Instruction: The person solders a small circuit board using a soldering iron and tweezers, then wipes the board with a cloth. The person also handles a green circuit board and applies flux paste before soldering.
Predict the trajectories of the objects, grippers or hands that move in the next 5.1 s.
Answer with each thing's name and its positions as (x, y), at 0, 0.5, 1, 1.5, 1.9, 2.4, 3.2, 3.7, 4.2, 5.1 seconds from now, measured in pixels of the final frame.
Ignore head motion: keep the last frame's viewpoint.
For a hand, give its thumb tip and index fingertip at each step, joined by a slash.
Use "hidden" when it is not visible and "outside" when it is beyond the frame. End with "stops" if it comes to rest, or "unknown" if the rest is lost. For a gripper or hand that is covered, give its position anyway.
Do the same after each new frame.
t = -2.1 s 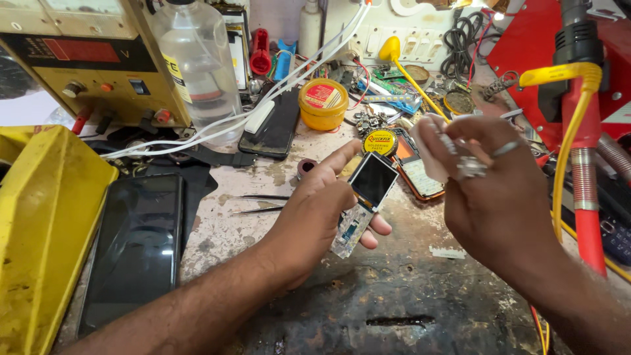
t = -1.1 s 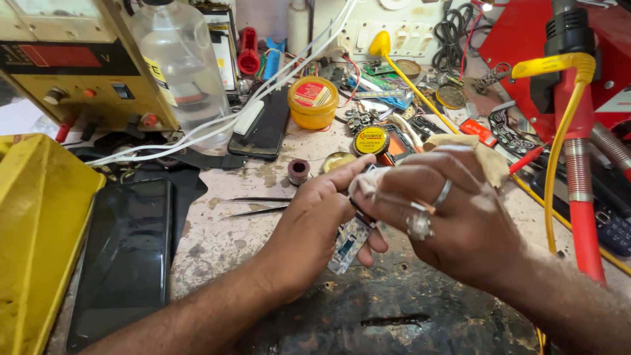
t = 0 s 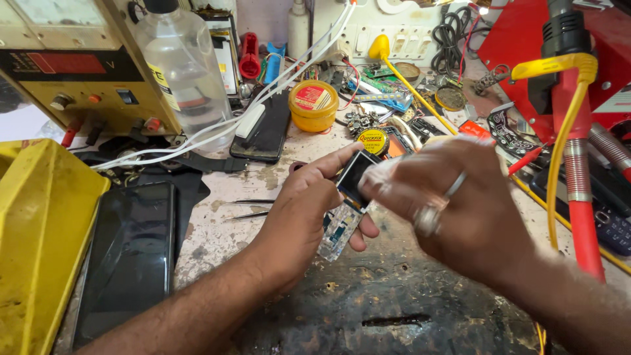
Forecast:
pale pink wiping cloth: (378, 177) (371, 184) (380, 166) (377, 189) (376, 183) (373, 171) (372, 175) (377, 182) (373, 185) (381, 156)
right hand: (396, 197)/(368, 187) (394, 206)/(362, 193) (395, 185)/(361, 178) (405, 207)/(370, 204) (404, 198)/(368, 198) (392, 191)/(361, 185) (402, 195)/(365, 185) (402, 198)/(366, 190) (402, 205)/(364, 193) (391, 191)/(361, 176)

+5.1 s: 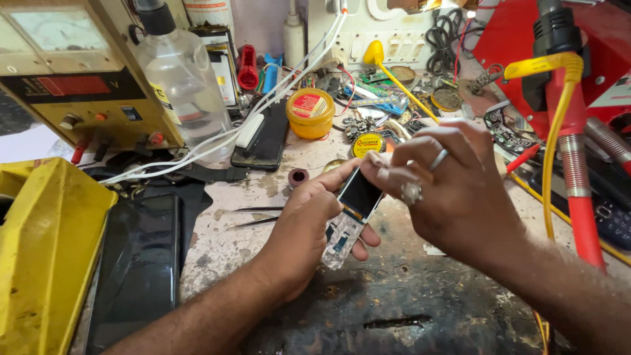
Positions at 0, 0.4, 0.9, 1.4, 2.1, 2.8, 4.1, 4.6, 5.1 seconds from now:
phone circuit board with screen: (351, 215) (343, 206) (346, 208) (365, 249) (337, 203) (367, 252) (376, 252) stops
pale pink wiping cloth: (380, 160) (400, 150) (426, 134) hidden hidden hidden hidden hidden (403, 161)
black phone front cover with keypad: (404, 171) (404, 171) (404, 171) (404, 171) (404, 171) (423, 162) (354, 170) (364, 183) (354, 204)
orange phone back cover: hidden (405, 183) (405, 183) (405, 183) (405, 183) (412, 164) stops
left hand: (338, 205)/(368, 162) (329, 195)/(358, 154) (338, 196)/(359, 153) (404, 281)/(395, 212) (372, 211)/(343, 163) (380, 274)/(378, 221) (313, 168)/(352, 178) (320, 166)/(376, 167) (348, 185)/(391, 168)
right hand: (391, 194)/(360, 180) (420, 181)/(383, 162) (450, 152)/(414, 134) (591, 104)/(600, 80) (394, 182)/(418, 152) (426, 167)/(433, 165) outside outside (401, 175)/(399, 155)

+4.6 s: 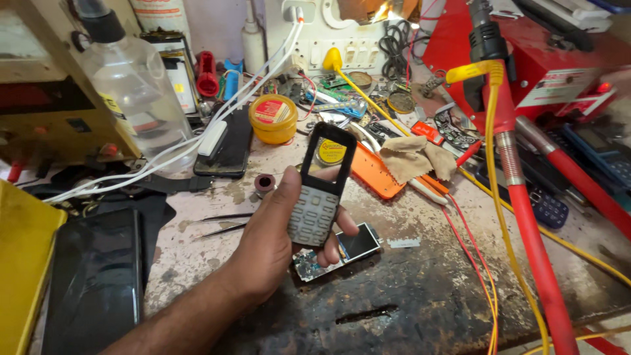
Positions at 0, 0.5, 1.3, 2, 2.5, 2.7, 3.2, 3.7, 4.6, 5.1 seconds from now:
pale pink wiping cloth: hidden (362, 162) (360, 164) (349, 188) (371, 161) (387, 159) (395, 192) (403, 222) (602, 172) (602, 172)
black phone front cover with keypad: (320, 185) (335, 200) (342, 204) (330, 195) (334, 200) (325, 196) (325, 216) (324, 197) (316, 173) (327, 181)
left hand: (285, 170)/(340, 169) (313, 188)/(354, 169) (334, 195)/(357, 158) (316, 177)/(345, 232) (309, 192)/(345, 168) (283, 182)/(328, 162) (288, 202)/(332, 204) (283, 185)/(334, 176) (324, 193)/(309, 160) (338, 217)/(332, 170)
right hand: (558, 125)/(556, 117) (362, 175)/(359, 157) (365, 174)/(371, 161) (356, 209)/(347, 198) (376, 186)/(367, 175) (386, 167)/(386, 161) (349, 215)/(341, 194) (449, 191)/(455, 182) (389, 178)/(393, 160) (387, 202)/(381, 175)

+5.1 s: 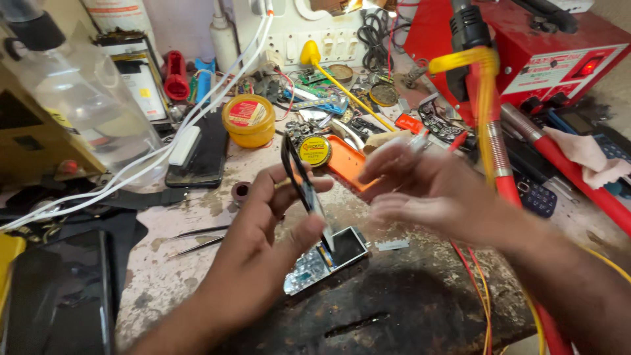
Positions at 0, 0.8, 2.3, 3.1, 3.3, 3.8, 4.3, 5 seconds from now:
phone circuit board with screen: (323, 260) (329, 258) (354, 229) (381, 244) stops
black phone front cover with keypad: (306, 189) hidden hidden hidden hidden hidden hidden (445, 151)
beige cloth: (383, 143) (393, 154) hidden hidden hidden hidden hidden hidden
green circuit board: hidden hidden hidden hidden hidden (252, 268) (263, 268) (326, 173)
black phone inner frame: hidden hidden hidden (386, 89) (381, 90) (390, 120) (398, 145) (398, 145)
left hand: (323, 221)/(315, 171) (340, 281)/(329, 202) (370, 244)/(339, 183) (157, 278)/(135, 292) (139, 299)/(129, 305) (340, 310)/(317, 291) (290, 299)/(258, 246) (326, 205)/(259, 122)
right hand: (374, 201)/(367, 172) (405, 138)/(414, 130) (387, 108)/(383, 94) (392, 89)/(377, 56) (383, 90)/(371, 59) (361, 138)/(364, 129) (367, 116)/(375, 114) (353, 183)/(325, 149)

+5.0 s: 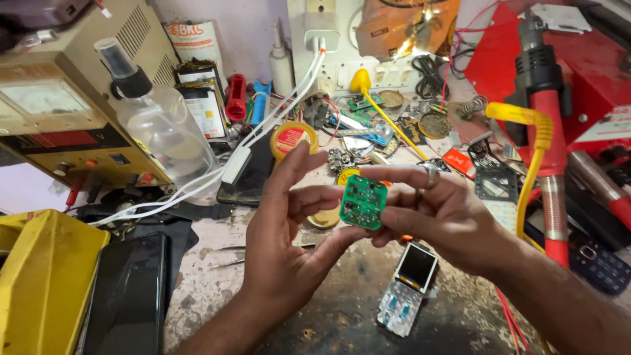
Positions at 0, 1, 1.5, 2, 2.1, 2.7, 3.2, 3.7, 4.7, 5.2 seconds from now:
green circuit board: (363, 203) (378, 221) (373, 237) (378, 234) (378, 234) (380, 227) (382, 228) (375, 231) (377, 233) (380, 227)
left hand: (359, 236)/(304, 151) (343, 221)/(363, 213) (344, 222)/(369, 223) (351, 222)/(373, 225) (349, 222)/(372, 222) (350, 220)/(372, 215) (364, 240)/(373, 216) (343, 222)/(360, 220) (344, 220)/(363, 220) (353, 231)/(366, 208)
right hand: (390, 215)/(366, 176) (395, 259)/(383, 197) (389, 275)/(384, 227) (400, 269)/(395, 217) (398, 268)/(394, 214) (397, 262)/(390, 204) (392, 260)/(381, 206) (394, 264)/(387, 202) (396, 266)/(389, 205) (400, 257)/(389, 200)

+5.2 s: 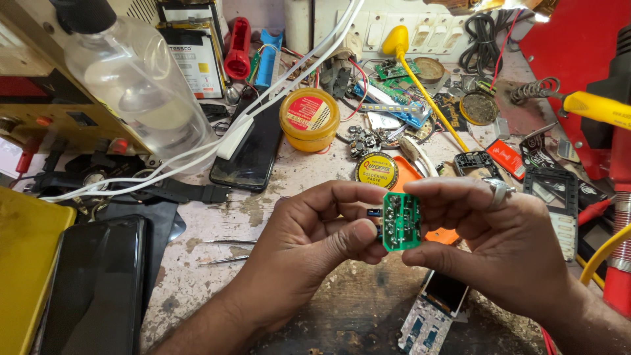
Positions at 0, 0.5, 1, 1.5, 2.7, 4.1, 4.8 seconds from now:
green circuit board: (399, 222) (401, 222) (405, 225) (404, 226) (375, 244) (377, 254) (377, 254)
metal tweezers: (229, 251) (229, 251) (229, 251) (229, 251) (229, 251) (442, 150) (420, 183)
left hand: (370, 227)/(386, 199) (367, 226)/(384, 195) (366, 224)/(387, 200) (365, 228)/(389, 202) (369, 277)/(372, 224) (349, 227)/(328, 128) (338, 220)/(320, 136)
right hand: (417, 257)/(411, 191) (422, 261)/(412, 197) (425, 268)/(420, 194) (420, 265)/(417, 193) (500, 208)/(501, 207) (399, 180)/(398, 167) (387, 199)/(388, 195)

